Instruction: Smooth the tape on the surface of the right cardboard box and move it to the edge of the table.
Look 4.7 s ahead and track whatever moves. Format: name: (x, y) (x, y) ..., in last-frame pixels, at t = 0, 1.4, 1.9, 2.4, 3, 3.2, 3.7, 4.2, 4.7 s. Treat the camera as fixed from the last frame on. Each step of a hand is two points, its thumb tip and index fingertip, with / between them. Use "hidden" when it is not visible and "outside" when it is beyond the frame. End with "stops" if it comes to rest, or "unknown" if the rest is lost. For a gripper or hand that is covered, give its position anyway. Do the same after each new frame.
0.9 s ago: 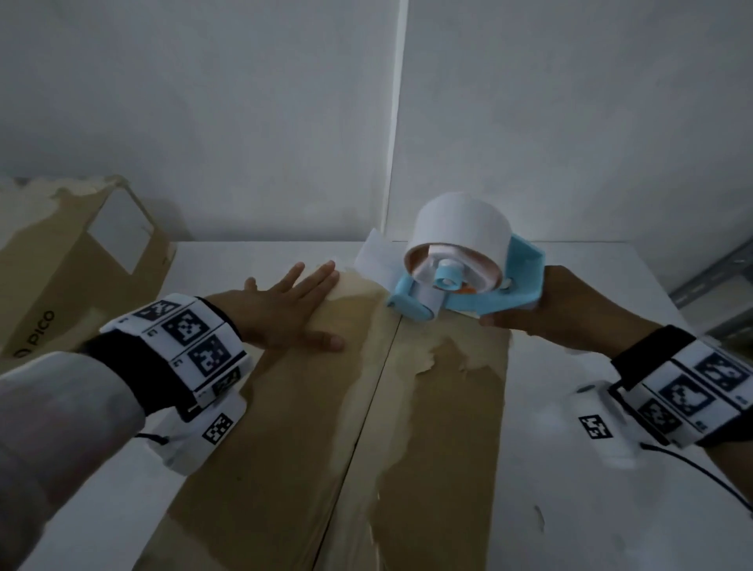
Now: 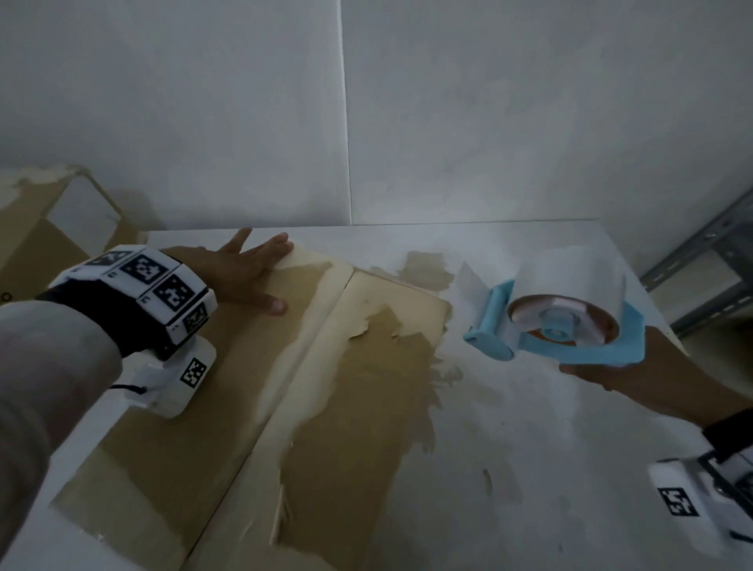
blue tape dispenser with tape roll: (558, 316) (510, 358) (477, 355) stops
left hand: (287, 310)/(286, 244) (393, 344)/(384, 275) (311, 313)/(292, 247) (316, 325)/(296, 288) (301, 283)/(299, 238) (296, 284)/(282, 263) (295, 288)/(287, 241) (294, 287)/(278, 252) (295, 285)/(279, 256)
right hand: (554, 368)/(568, 353) (535, 415)/(549, 398) (462, 334)/(481, 308) (413, 306)/(415, 297) (409, 297)/(432, 313) (378, 274)/(389, 237) (368, 281)/(404, 291) (379, 280)/(410, 286) (383, 283)/(395, 266)

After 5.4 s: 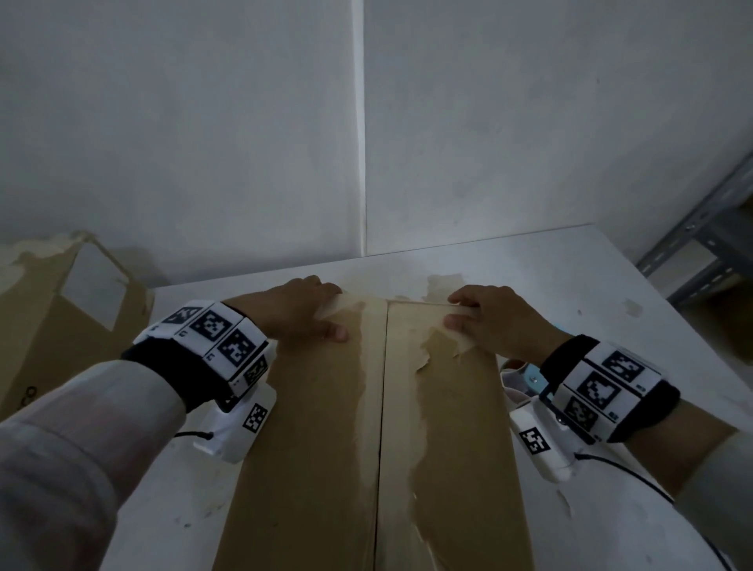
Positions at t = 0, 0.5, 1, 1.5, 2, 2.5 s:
flat cardboard box with torn, taped top: (380, 441) (380, 441) (374, 469) (314, 408) (195, 373) (152, 358)
left hand: (350, 335)/(338, 294) (352, 332)/(346, 284) (334, 474)/(347, 367) (365, 564)/(339, 423) (222, 497)/(216, 369) (175, 460)/(174, 356)
right hand: (443, 315)/(447, 301) (442, 320)/(440, 289) (438, 497)/(442, 403) (359, 404)/(362, 326) (249, 355)/(280, 299) (209, 338)/(241, 286)

